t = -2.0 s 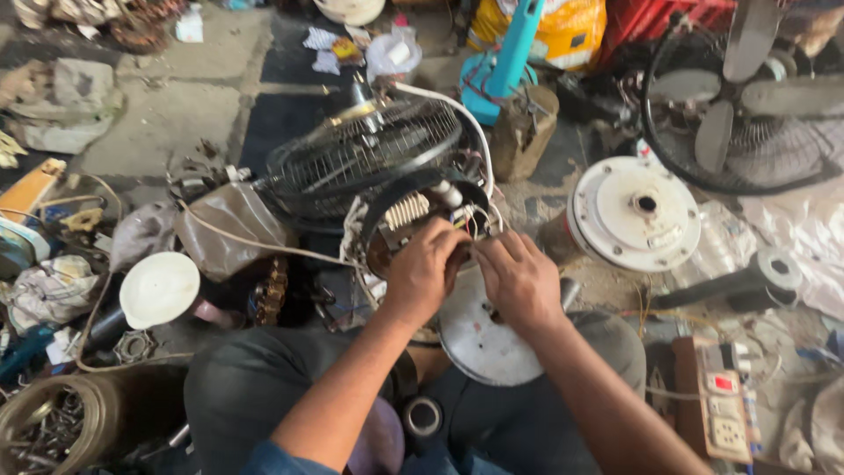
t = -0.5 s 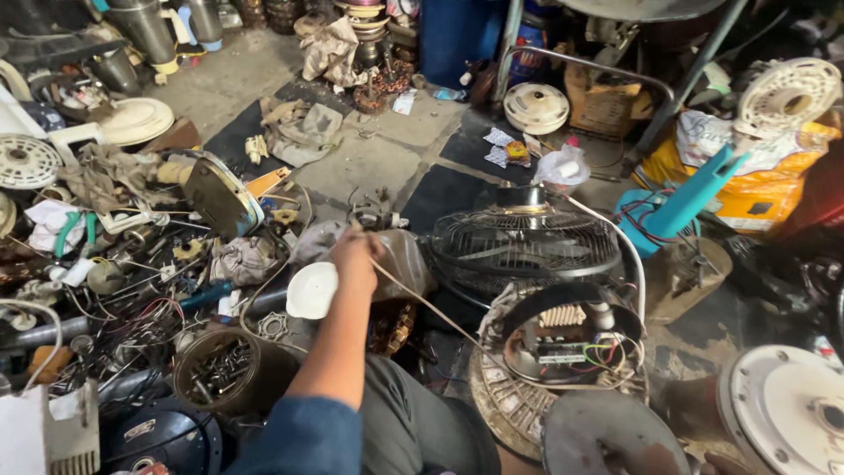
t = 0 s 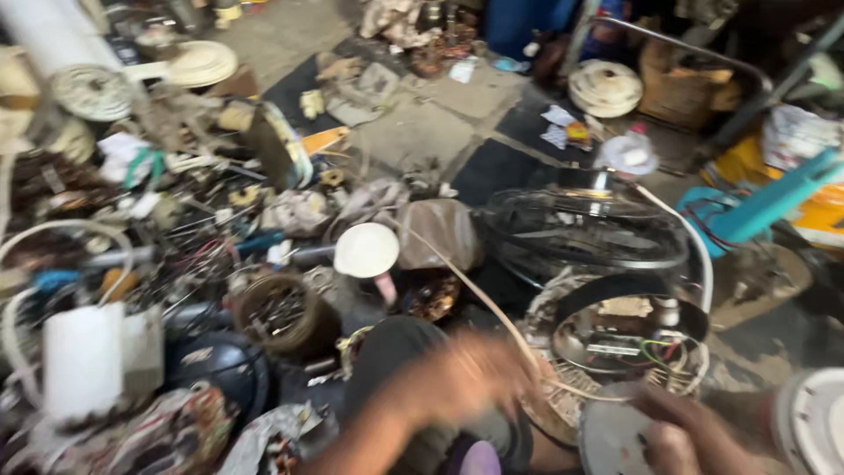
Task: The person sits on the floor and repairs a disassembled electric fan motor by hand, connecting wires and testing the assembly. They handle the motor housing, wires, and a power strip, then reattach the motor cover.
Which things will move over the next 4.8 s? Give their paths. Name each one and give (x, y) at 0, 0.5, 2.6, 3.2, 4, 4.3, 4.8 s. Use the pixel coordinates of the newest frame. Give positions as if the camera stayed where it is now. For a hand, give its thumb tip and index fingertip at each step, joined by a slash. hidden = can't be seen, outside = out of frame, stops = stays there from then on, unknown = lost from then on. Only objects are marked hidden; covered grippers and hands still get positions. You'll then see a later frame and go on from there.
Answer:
beige power cord: (494, 310) (457, 339) (447, 224) outside outside outside outside
left hand: (522, 376)/(538, 378) outside (381, 49)/(392, 86) outside outside outside outside
right hand: (672, 436)/(665, 390) (520, 371)/(498, 359) unknown

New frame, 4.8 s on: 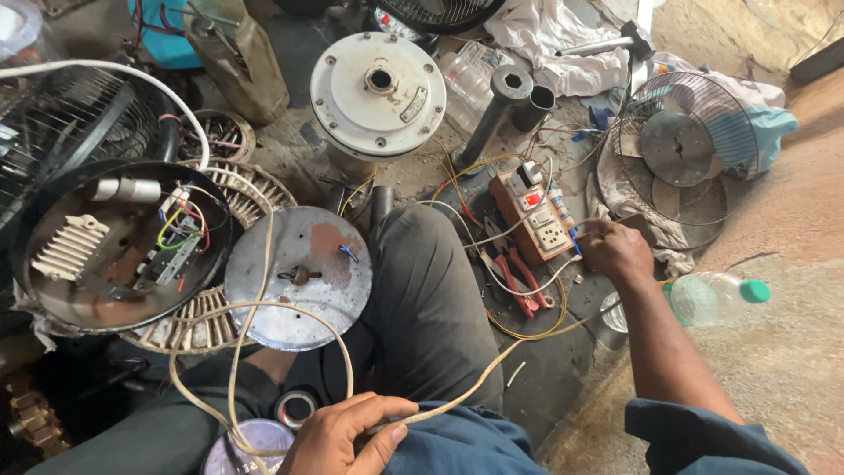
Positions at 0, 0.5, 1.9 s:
right hand: (594, 236)/(589, 222) (581, 240)/(577, 233) (562, 255)/(565, 253)

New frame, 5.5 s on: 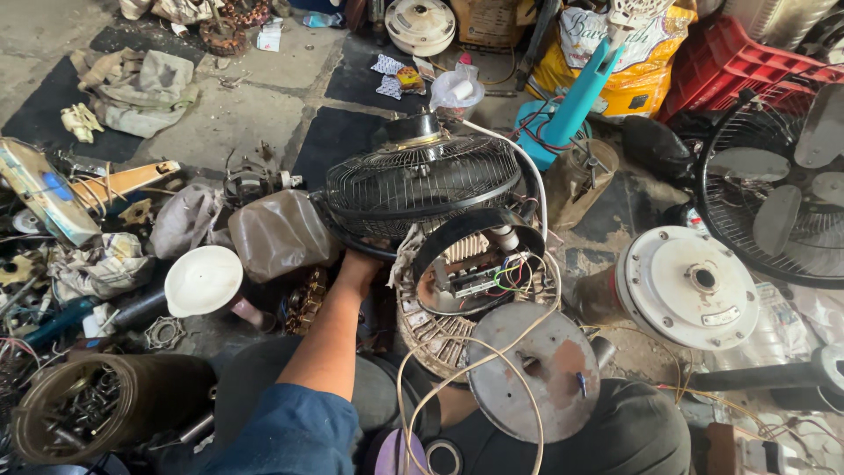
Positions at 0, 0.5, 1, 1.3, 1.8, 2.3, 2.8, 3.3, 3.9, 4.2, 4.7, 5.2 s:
black electrical tape roll: (443, 458) (443, 458) (443, 458) (443, 458) (443, 458) (455, 466) (484, 416) (513, 396) (522, 386) (527, 403) (510, 383) (506, 393)
black-handled scissors: hidden hidden hidden hidden hidden hidden hidden hidden hidden hidden (482, 383) (463, 352)
left hand: (388, 240)/(389, 240) (390, 248)/(383, 234) (397, 257)/(399, 243) (395, 264)/(400, 241) (394, 300)/(391, 294) (469, 460)/(471, 454) (499, 431)/(492, 410) (522, 403)/(515, 381) (533, 430)/(540, 400) (532, 418)/(528, 407) (522, 374)/(505, 375) (453, 345)/(478, 383)

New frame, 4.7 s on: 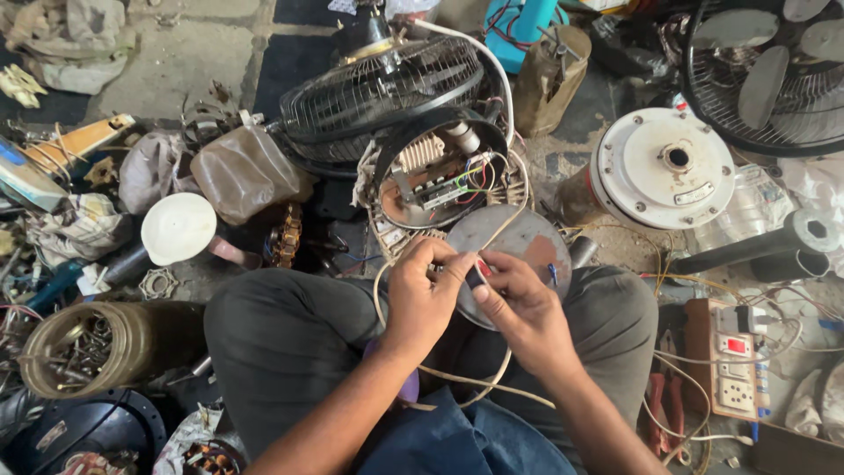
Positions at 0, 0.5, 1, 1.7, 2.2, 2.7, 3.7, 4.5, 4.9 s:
black electrical tape roll: (476, 274) (476, 285) (426, 276) (528, 312) (604, 339) stops
black-handled scissors: (434, 270) (415, 245) (397, 222) (282, 236) hidden hidden hidden hidden hidden
short strip of black tape: hidden hidden hidden hidden hidden (490, 315) (508, 322) stops
left hand: (471, 256)/(457, 260) (411, 243)/(439, 275) (404, 253)/(408, 265) (325, 216)/(304, 219) (442, 372)/(463, 253) (429, 264)/(439, 221) (433, 215)/(438, 215) (424, 210)/(417, 210) (441, 210)/(439, 213)
right hand: (481, 292)/(478, 289) (499, 276)/(477, 278) (414, 293)/(418, 234) (523, 337)/(529, 330) (460, 370)/(467, 337) (503, 316)/(503, 324) (515, 320)/(512, 329) stops

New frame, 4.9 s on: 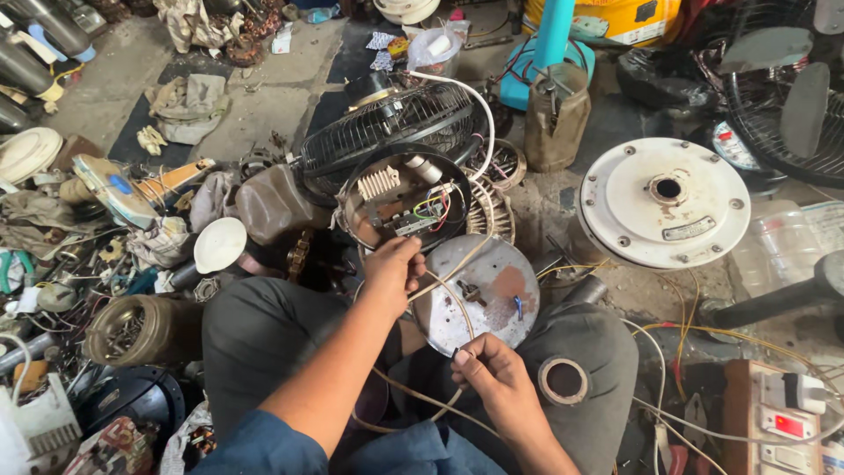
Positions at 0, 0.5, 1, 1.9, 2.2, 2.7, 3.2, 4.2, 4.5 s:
left hand: (415, 242)/(414, 245) (419, 238)/(421, 238) (418, 239)/(419, 240) (417, 251)/(421, 244) (421, 245)/(426, 244) (424, 240)/(423, 246) (422, 237)/(420, 241) (413, 261)/(403, 248) (391, 275)/(389, 256)
right hand: (463, 356)/(463, 364) (461, 354)/(461, 362) (460, 352)/(461, 363) (464, 354)/(461, 360) (465, 353)/(462, 360) (461, 353)/(460, 359) (460, 353)/(459, 359) (462, 354)/(461, 360) (470, 308)/(462, 310)

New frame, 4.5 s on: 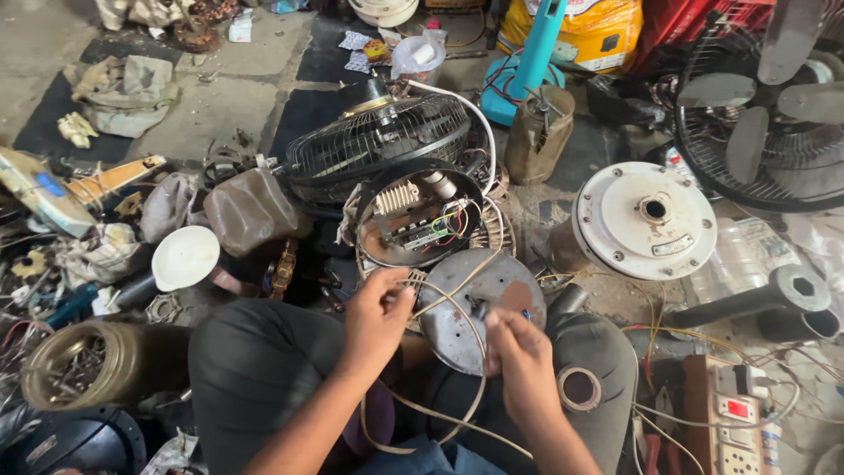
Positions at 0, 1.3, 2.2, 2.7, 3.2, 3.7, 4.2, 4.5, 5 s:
short strip of black tape: hidden (469, 238) (460, 234) (453, 230) (454, 225) (450, 230) (449, 229) (452, 223) (454, 212)
left hand: (411, 287)/(408, 267) (449, 233)/(447, 226) (445, 236)/(452, 229) (443, 228)/(439, 222) (442, 238)/(439, 218) (440, 228)/(445, 222) (441, 226)/(442, 217) (437, 239)/(444, 223) (433, 228)/(442, 205)
right hand: (492, 320)/(480, 321) (479, 246)/(474, 240) (476, 236)/(469, 240) (467, 233)/(461, 233) (467, 219)/(466, 225) (458, 235)/(455, 230) (459, 238)/(459, 240) (464, 225)/(463, 235) (462, 218)/(461, 228)

